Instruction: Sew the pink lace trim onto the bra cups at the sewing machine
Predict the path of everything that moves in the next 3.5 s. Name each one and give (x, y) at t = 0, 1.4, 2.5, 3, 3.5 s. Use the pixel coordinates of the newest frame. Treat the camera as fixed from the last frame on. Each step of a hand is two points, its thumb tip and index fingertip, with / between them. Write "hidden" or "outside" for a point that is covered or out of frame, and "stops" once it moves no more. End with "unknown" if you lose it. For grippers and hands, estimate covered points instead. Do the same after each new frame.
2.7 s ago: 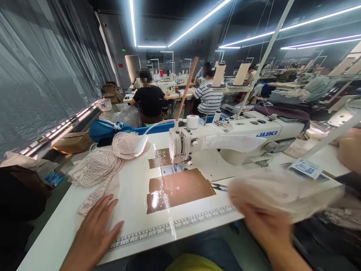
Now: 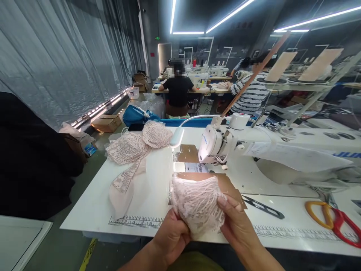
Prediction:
pink lace-covered bra cup: (196, 203) (192, 203) (190, 220) (193, 221) (198, 223)
right hand: (215, 198)/(210, 197) (209, 198)/(207, 203) (195, 211)/(199, 218) (195, 207)/(198, 211) (198, 208)/(202, 212)

